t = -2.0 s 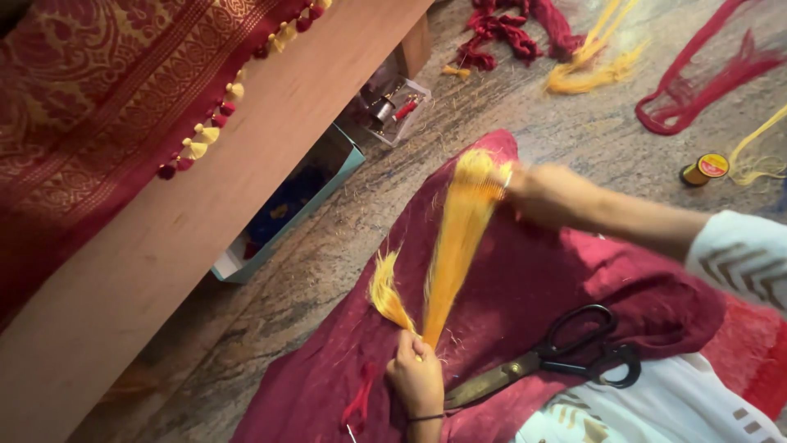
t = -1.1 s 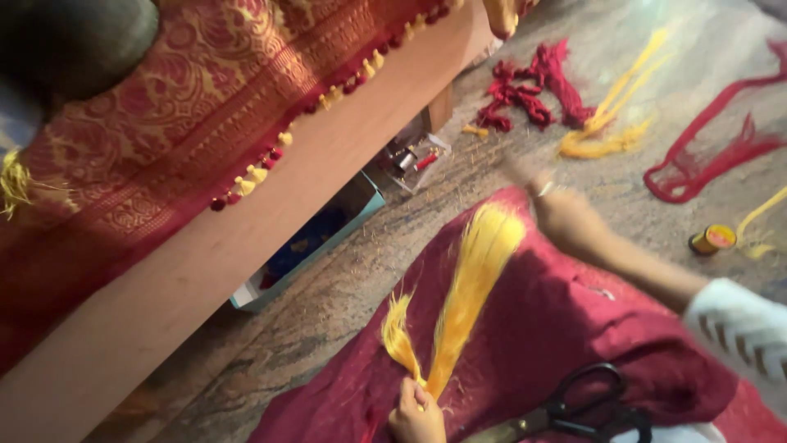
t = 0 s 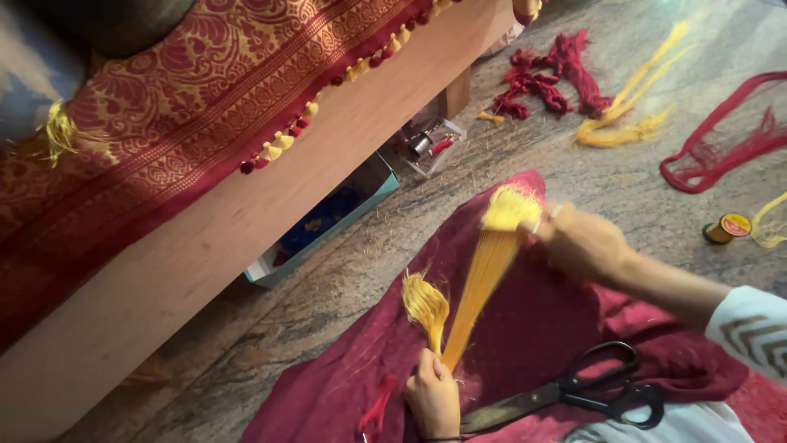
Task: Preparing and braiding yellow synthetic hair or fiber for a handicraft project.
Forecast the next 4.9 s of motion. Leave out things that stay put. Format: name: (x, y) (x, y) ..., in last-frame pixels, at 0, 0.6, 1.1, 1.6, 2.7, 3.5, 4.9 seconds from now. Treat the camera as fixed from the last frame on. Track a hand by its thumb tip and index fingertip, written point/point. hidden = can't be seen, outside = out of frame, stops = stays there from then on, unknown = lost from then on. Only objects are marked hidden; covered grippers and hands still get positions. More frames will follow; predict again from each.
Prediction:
brown comb: (526, 229) (525, 230) (534, 223) (542, 206) (537, 194) (540, 193) (552, 183)
left hand: (432, 356)/(434, 362) (437, 362)/(440, 366) (440, 359)/(441, 365) (443, 362)/(444, 365) (447, 356)/(449, 359) (450, 355)/(448, 350) (456, 366)/(448, 351)
right hand: (539, 250)/(527, 232) (548, 237)/(542, 228) (553, 233)/(539, 215) (556, 204)/(551, 196) (558, 215)/(557, 213) (557, 218)/(547, 199) (574, 198)/(536, 166)

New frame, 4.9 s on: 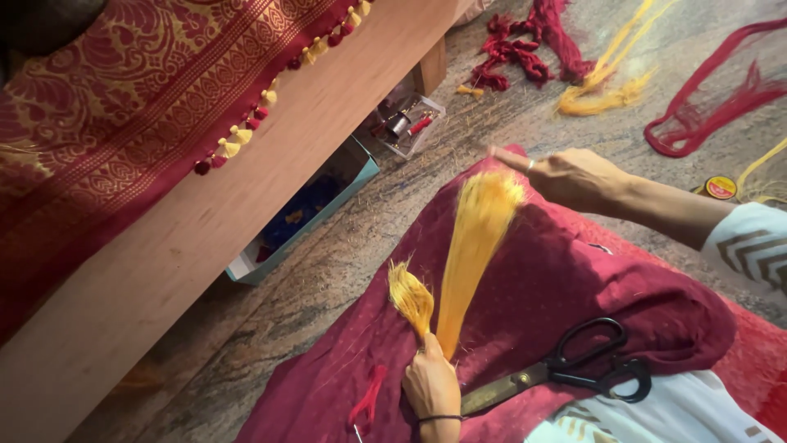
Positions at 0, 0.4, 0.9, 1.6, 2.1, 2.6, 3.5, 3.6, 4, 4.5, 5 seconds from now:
yellow fiber bundle: (462, 273) (460, 279) (461, 289) (462, 277) (466, 277) (462, 275) (470, 286) (462, 283) (405, 300) (369, 349) (394, 281)
brown comb: (516, 161) (498, 229) (475, 272) (507, 155) (537, 127) (512, 175) (534, 143) (536, 160) (547, 365) stops
left hand: (435, 354)/(427, 340) (434, 352)/(430, 343) (436, 350)/(430, 339) (440, 355)/(434, 348) (438, 356)/(432, 348) (446, 361)/(435, 350) (442, 360)/(436, 345) (419, 355)/(420, 357) (353, 342)/(354, 351) (267, 404)/(252, 411) (327, 236)/(357, 258)
right hand: (540, 175)/(498, 145) (513, 237)/(468, 226) (494, 269)/(453, 271) (526, 175)/(510, 151) (549, 148)/(546, 134) (534, 190)/(523, 174) (549, 157)/(548, 150) (546, 166)/(547, 167) (418, 333)/(378, 282) (419, 295)/(442, 307) (403, 186)/(397, 185)

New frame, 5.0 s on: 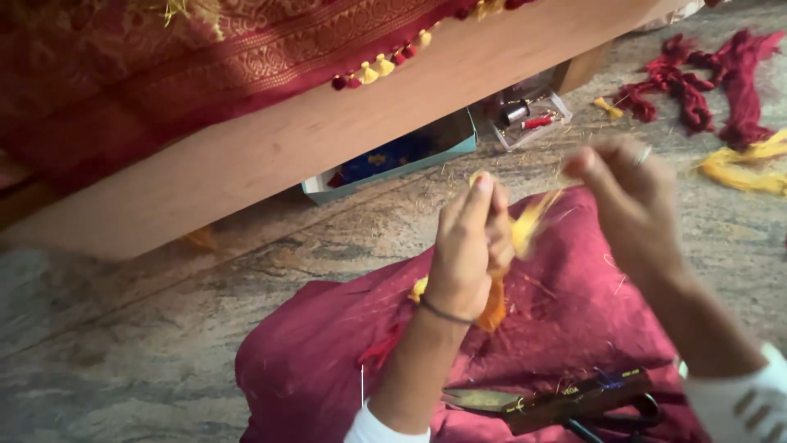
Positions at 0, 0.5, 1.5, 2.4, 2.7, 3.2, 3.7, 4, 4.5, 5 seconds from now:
yellow fiber bundle: (514, 246) (522, 262) (539, 281) (505, 272) (502, 269) (511, 283) (530, 273) (522, 278) (533, 284) (531, 280)
brown comb: (578, 399) (578, 399) (740, 169) (673, 208) (644, 209) (659, 223) (641, 201) (720, 176) (740, 176) (661, 212)
left hand: (480, 179)/(497, 210) (404, 245)/(415, 252) (441, 294)/(455, 307) (425, 293)/(440, 303) (425, 290)/(437, 299) (431, 299)/(446, 312) (444, 299)/(452, 309) (455, 301)/(458, 313) (450, 308)/(449, 310) (458, 310)/(455, 317)
right hand: (567, 168)/(554, 165) (702, 225)/(703, 209) (722, 219)/(716, 233) (654, 272)/(653, 262) (621, 271)/(624, 267) (697, 242)/(697, 236) (665, 241)/(661, 239) (718, 216)/(711, 227) (739, 217)/(733, 225) (643, 237)/(651, 232)

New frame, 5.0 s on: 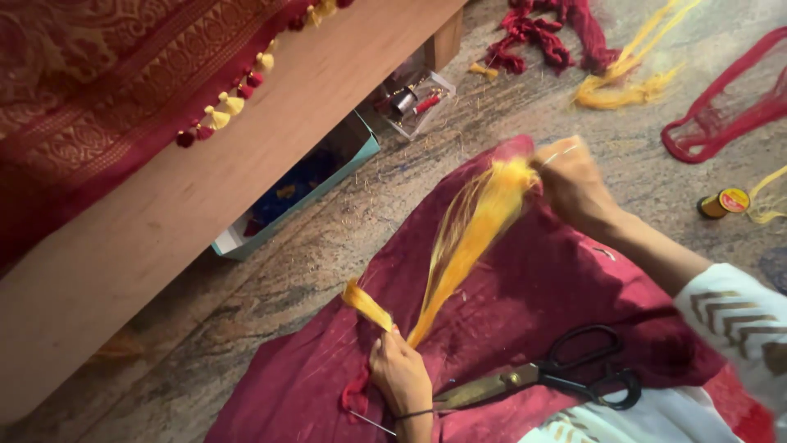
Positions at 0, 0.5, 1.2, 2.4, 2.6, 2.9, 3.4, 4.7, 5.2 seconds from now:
yellow fiber bundle: (454, 271) (454, 264) (461, 280) (445, 281) (446, 279) (446, 280) (449, 277) (443, 286) (447, 272)
brown comb: (534, 170) (496, 162) (529, 188) (513, 229) (509, 222) (504, 211) (486, 195) hidden (492, 171)
left hand: (396, 329)/(397, 337) (393, 330)/(396, 341) (397, 333)/(399, 342) (397, 340)/(399, 351) (399, 340)/(401, 351) (397, 336)/(397, 338) (406, 351)/(403, 347) (401, 361)/(399, 358) (405, 361)/(401, 360)
right hand: (528, 197)/(532, 191) (532, 187)/(528, 184) (553, 175)/(555, 182) (535, 237)/(519, 226) (551, 239)/(524, 210) (551, 244)/(533, 220) (509, 205)/(495, 193) (495, 205)/(488, 197) (519, 184)/(516, 172)

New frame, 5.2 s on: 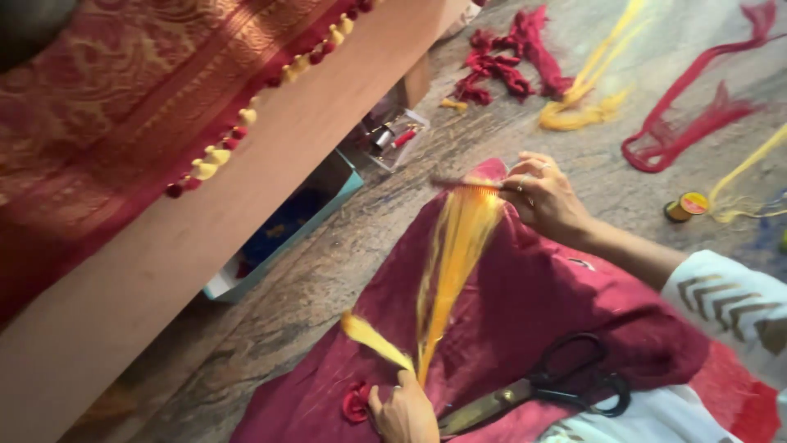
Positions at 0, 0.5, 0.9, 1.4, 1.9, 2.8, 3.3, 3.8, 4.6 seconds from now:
yellow fiber bundle: (445, 287) (451, 293) (450, 298) (444, 298) (449, 303) (455, 286) (443, 301) stops
brown comb: (477, 186) (514, 193) (507, 189) (448, 304) (464, 244) (532, 171) (534, 207) (466, 317) (521, 188)
right hand: (504, 196)/(500, 185) (524, 191)/(525, 193) (524, 198)/(521, 197) (492, 291)/(467, 273) (507, 251)/(497, 238) (559, 175)/(558, 173) (551, 217)/(546, 215) (521, 316)/(496, 306) (556, 210)/(548, 205)

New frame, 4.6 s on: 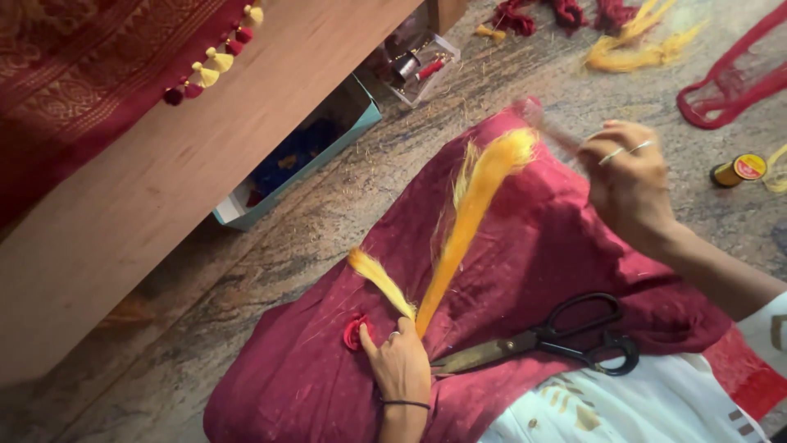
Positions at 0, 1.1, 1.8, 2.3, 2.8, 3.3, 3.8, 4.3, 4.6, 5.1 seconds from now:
yellow fiber bundle: (454, 250) (453, 245) (457, 250) (459, 248) (464, 245) (465, 247) (427, 269) (393, 268) (418, 247) (432, 244)
brown comb: (556, 135) hidden (535, 191) (559, 148) (577, 116) (590, 90) (485, 342) stops
left hand: (407, 330)/(407, 333) (405, 326)/(405, 330) (408, 327)/(404, 331) (405, 330)/(402, 333) (407, 330)/(405, 333) (408, 330)/(408, 334) (339, 305)/(354, 308) (251, 244)/(264, 250) (278, 240)/(279, 243) (417, 285)/(467, 278)
right hand: (591, 163)/(583, 157) (541, 171)/(537, 171) (542, 193)/(529, 172) (560, 182)/(572, 167) (593, 160)/(570, 147) (617, 122)/(611, 122) (510, 268)/(492, 231) (432, 283)/(428, 279) (482, 248)/(485, 245) (471, 233)/(483, 252)

